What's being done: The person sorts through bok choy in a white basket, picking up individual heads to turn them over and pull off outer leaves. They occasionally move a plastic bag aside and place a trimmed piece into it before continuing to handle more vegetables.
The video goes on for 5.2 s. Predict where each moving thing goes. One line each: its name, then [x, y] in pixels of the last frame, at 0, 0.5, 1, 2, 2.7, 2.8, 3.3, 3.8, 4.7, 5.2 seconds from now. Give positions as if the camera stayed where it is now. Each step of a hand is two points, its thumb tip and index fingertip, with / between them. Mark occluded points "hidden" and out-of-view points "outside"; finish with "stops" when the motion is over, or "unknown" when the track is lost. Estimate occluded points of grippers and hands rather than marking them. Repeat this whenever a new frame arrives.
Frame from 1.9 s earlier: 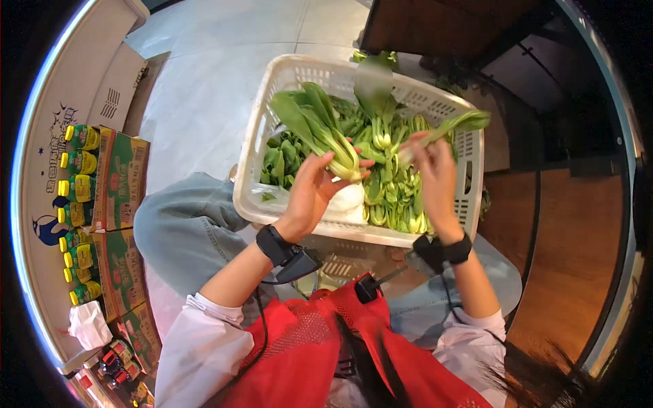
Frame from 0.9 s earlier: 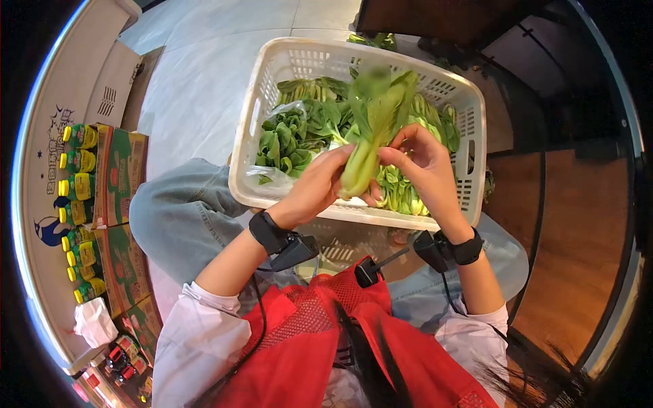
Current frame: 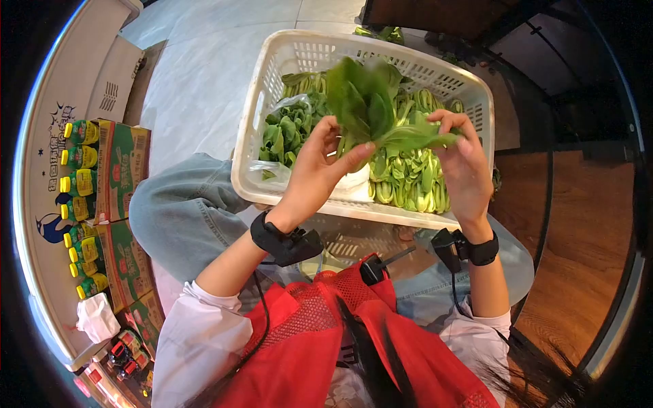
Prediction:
small bok choy head: [361, 110] [380, 125] [379, 125] [327, 129] [286, 119] [291, 105] [330, 111] [271, 149] [277, 145] [278, 149]
bok choy leaf: hidden hidden hidden [405, 142] outside outside hidden hidden hidden hidden
left hand: [369, 149]/[359, 126] [378, 161]/[370, 142] [380, 160]/[371, 134] [342, 147]/[350, 131] [290, 114]/[312, 112] [306, 119]/[315, 112] [293, 177]/[280, 153] [278, 213]/[275, 203] [274, 200]/[267, 185] [280, 190]/[279, 193]
right hand: [465, 134]/[448, 123] [445, 124]/[411, 122] [407, 144]/[398, 130] [360, 174]/[346, 168] [422, 19]/[430, 11] [409, 13]/[431, 1] [326, 124]/[332, 122] [270, 165]/[274, 153] [280, 147]/[278, 140] [279, 171]/[268, 165]

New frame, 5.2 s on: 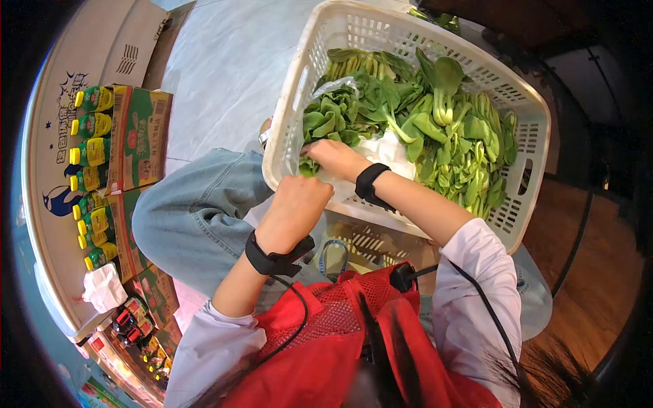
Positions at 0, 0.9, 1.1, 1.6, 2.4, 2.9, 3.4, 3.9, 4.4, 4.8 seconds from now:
large bok choy head: hidden hidden hidden hidden [486, 103] [567, 130] [466, 147] [478, 183] [472, 167] [473, 168]
left hand: [320, 197]/[318, 199] [328, 194]/[322, 198] [337, 195]/[335, 190] [362, 196]/[366, 185] [372, 193]/[380, 182] [444, 240]/[449, 227] [460, 182]/[462, 177] [449, 211]/[450, 168] [456, 213]/[454, 172] [456, 213]/[455, 171]
right hand: [317, 164]/[304, 154] [355, 152]/[346, 139] [456, 117]/[454, 115] [470, 186]/[476, 199] [474, 104]/[494, 95] [581, 158]/[599, 149] [488, 239]/[518, 195] [528, 191]/[515, 179] [489, 201]/[475, 183] [468, 206]/[478, 195]

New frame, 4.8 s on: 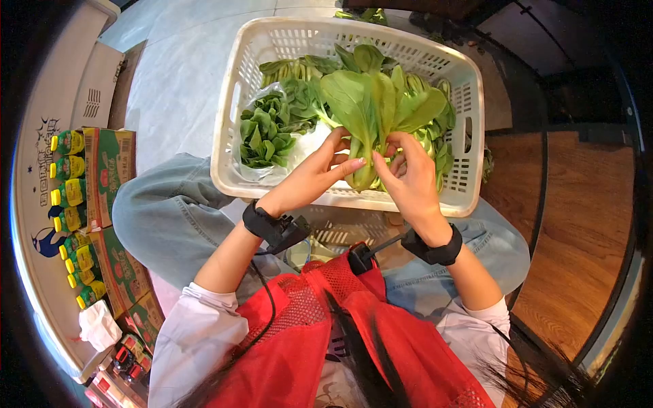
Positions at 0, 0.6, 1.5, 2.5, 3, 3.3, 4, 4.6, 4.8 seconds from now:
large bok choy head: [371, 120] [375, 124] [378, 130] [371, 133] [369, 139] [376, 119] [357, 126] [362, 140] [363, 140]
left hand: [362, 161]/[359, 129] [374, 176]/[361, 139] [370, 183]/[359, 149] [383, 194]/[371, 153] [363, 174]/[367, 149] [376, 196]/[369, 139] [367, 169]/[354, 141] [365, 172]/[358, 159] [365, 167]/[367, 162]
right hand: [378, 154]/[387, 144] [395, 141]/[393, 135] [419, 128]/[401, 126] [391, 152]/[401, 127] [400, 141]/[393, 131] [378, 157]/[372, 144] [397, 144]/[394, 137] [423, 134]/[397, 134] [426, 131]/[398, 135]

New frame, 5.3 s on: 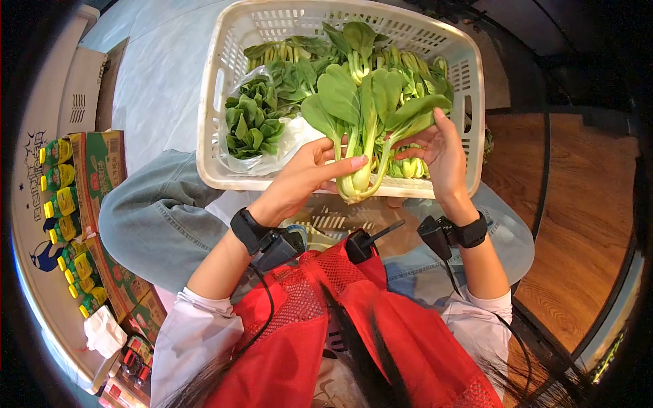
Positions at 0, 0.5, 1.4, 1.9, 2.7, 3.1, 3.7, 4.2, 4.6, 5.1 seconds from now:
large bok choy head: [361, 124] [354, 120] [368, 132] [368, 125] [349, 115] [352, 115] [359, 121] [348, 114] [344, 111] [334, 118]
left hand: [363, 160]/[362, 149] [348, 146]/[357, 144] [358, 165]/[363, 150] [359, 166]/[361, 143] [365, 164]/[354, 144] [337, 140]/[344, 128] [334, 134]/[325, 95] [332, 140]/[323, 101] [336, 139]/[323, 98] [346, 142]/[357, 144]
right hand: [440, 109]/[402, 118] [373, 151]/[372, 154] [394, 133]/[408, 132] [399, 128]/[409, 113] [377, 141]/[365, 136] [374, 140]/[374, 122] [369, 146]/[371, 133] [361, 153]/[367, 136] [360, 156]/[362, 136] [408, 123]/[384, 122]

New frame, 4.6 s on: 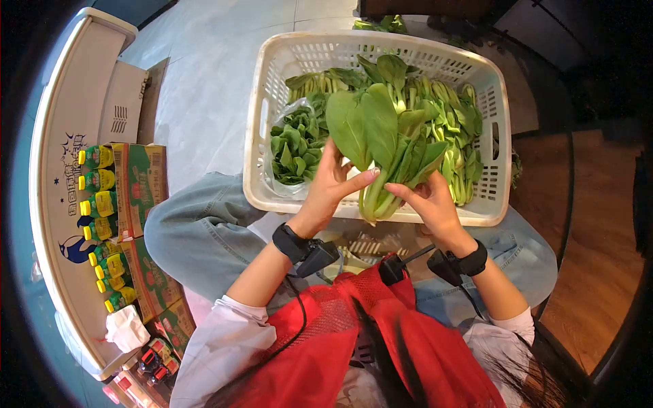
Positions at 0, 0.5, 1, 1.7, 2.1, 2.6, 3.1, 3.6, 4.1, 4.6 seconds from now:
large bok choy head: [380, 145] [371, 151] [368, 149] [318, 150] [312, 128] [360, 135] [391, 157] [373, 140] [380, 143] [383, 154]
bok choy leaf: hidden [431, 157] [420, 156] [444, 182] [491, 26] hidden hidden hidden hidden hidden
left hand: [372, 171]/[361, 133] [381, 174]/[391, 175] [379, 168]/[386, 170] [334, 148]/[358, 148] [320, 134]/[337, 140] [347, 152]/[380, 157] [376, 172]/[405, 183] [383, 181]/[377, 160] [391, 186]/[379, 170] [391, 189]/[401, 177]
right hand: [393, 186]/[395, 168] [435, 155]/[415, 155] [441, 149]/[407, 151] [378, 189]/[382, 183] [443, 53]/[452, 24] [412, 158]/[409, 146] [409, 180]/[434, 144] [424, 179]/[441, 164] [443, 156]/[443, 141] [454, 150]/[445, 143]

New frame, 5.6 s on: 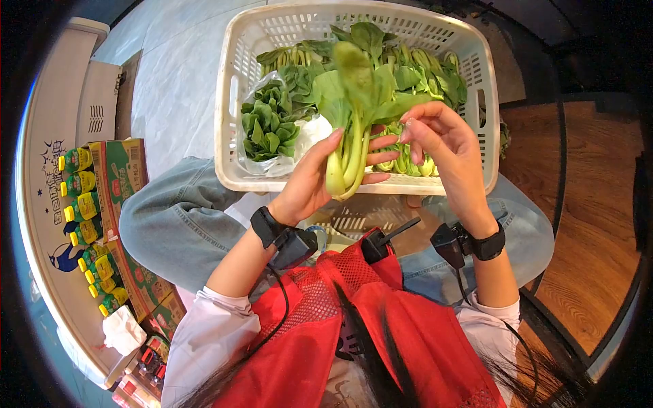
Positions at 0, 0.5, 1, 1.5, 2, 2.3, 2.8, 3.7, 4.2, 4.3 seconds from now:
large bok choy head: [355, 117] [352, 112] [375, 124] [377, 123] [402, 159] [402, 182] [404, 222] [416, 155] [417, 154] [409, 137]
left hand: [339, 126]/[379, 126] [327, 131]/[368, 130] [348, 145]/[379, 147] [346, 142]/[378, 152] [367, 166]/[391, 198] [361, 160]/[380, 188] [355, 188]/[361, 203] [361, 156]/[377, 200] [359, 149]/[381, 191] [352, 140]/[379, 179]
right hand: [413, 127]/[406, 120] [362, 178]/[364, 169] [402, 137]/[388, 147] [419, 131]/[395, 135] [393, 144]/[398, 128] [393, 147]/[397, 122] [420, 114]/[422, 120] [442, 108]/[429, 104] [451, 100]/[437, 103] [474, 91]/[448, 93]

